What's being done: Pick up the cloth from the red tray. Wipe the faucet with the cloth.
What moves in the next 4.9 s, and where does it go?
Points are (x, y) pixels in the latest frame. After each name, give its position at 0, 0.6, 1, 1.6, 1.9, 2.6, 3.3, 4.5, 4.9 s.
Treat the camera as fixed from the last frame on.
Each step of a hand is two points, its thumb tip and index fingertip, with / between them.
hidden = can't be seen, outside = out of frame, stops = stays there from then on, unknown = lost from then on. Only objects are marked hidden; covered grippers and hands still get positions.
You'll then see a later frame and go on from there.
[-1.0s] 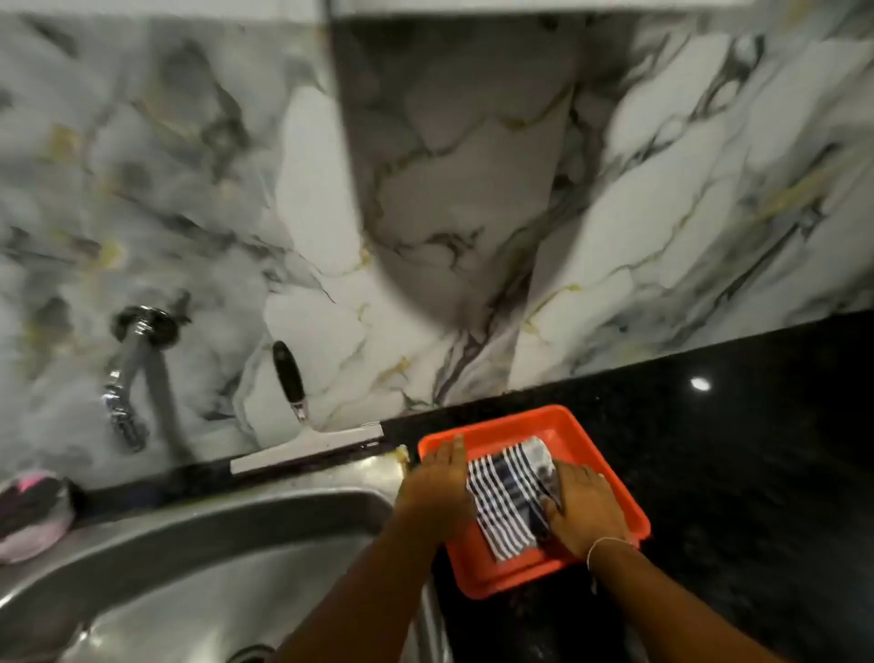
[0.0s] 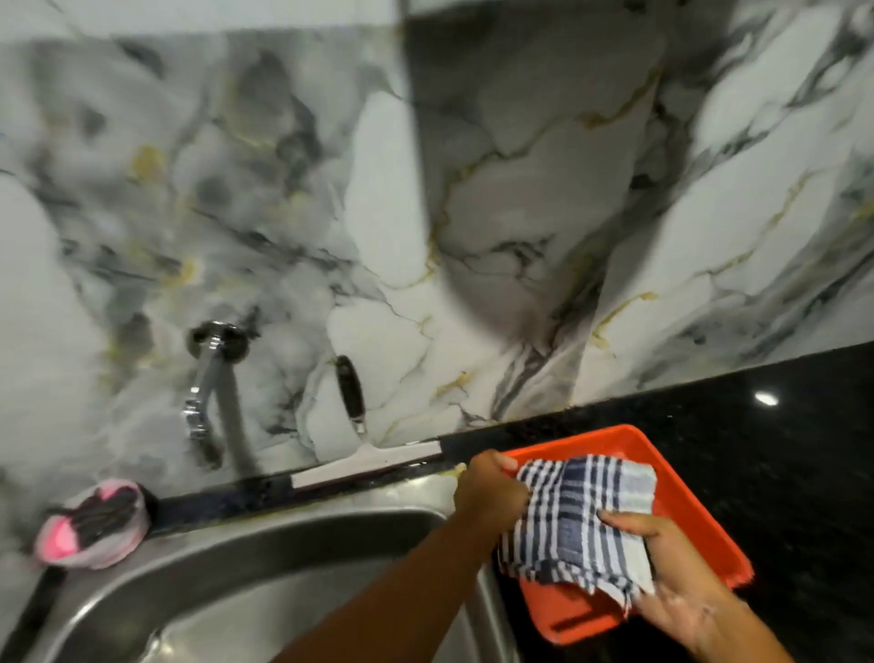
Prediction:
blue and white striped cloth: (579, 526) (151, 325) (206, 365) (162, 329) (184, 345) (169, 388) (164, 427) (194, 431) (159, 397)
left hand: (514, 486)/(522, 470) (132, 247)/(162, 192) (133, 245)/(158, 192) (138, 247)/(159, 192) (140, 246)/(155, 190) stops
right hand: (592, 519)/(559, 508) (160, 376)/(159, 330) (201, 344)/(171, 355) (150, 359)/(159, 365) (126, 415)/(159, 403) (205, 331)/(156, 355) (185, 360)/(169, 384) (196, 512)/(208, 486) (151, 485)/(142, 419)

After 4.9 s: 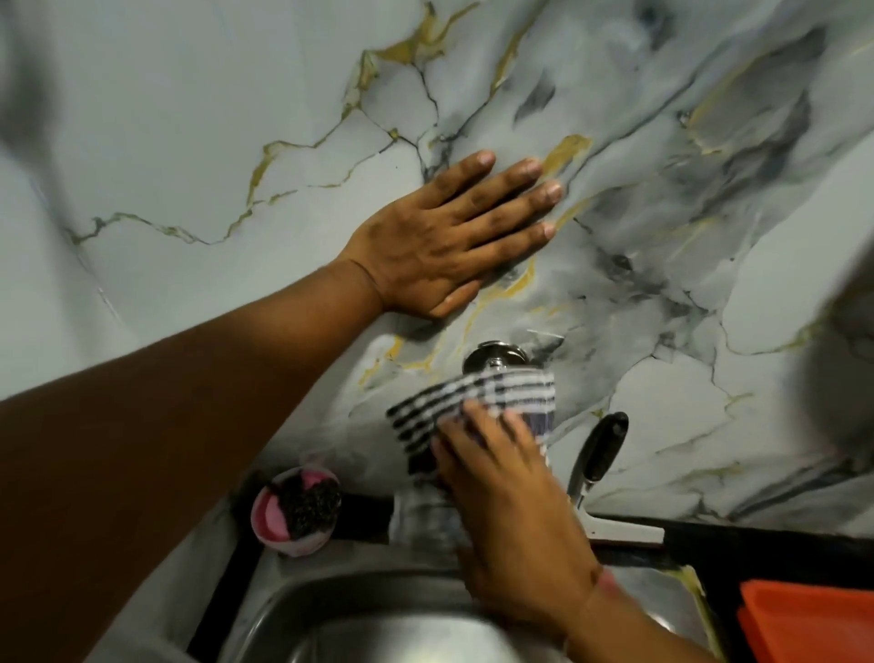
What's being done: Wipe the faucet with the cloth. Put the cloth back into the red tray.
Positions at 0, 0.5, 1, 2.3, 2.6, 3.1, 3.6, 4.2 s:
blue and white striped cloth: (464, 431) (515, 441) (473, 419) (469, 382) (470, 429) (447, 394) outside outside
left hand: (490, 249)/(547, 191) (489, 253)/(546, 195) (491, 257)/(547, 197) (489, 257)/(545, 197) (487, 255)/(547, 197) (491, 257)/(546, 201) (485, 307)/(540, 222) outside
right hand: (460, 543)/(437, 449) (536, 383)/(483, 390) (520, 378)/(462, 396) (440, 432)/(431, 380) (459, 531)/(476, 526) (461, 421)/(487, 427) outside/(504, 648) outside

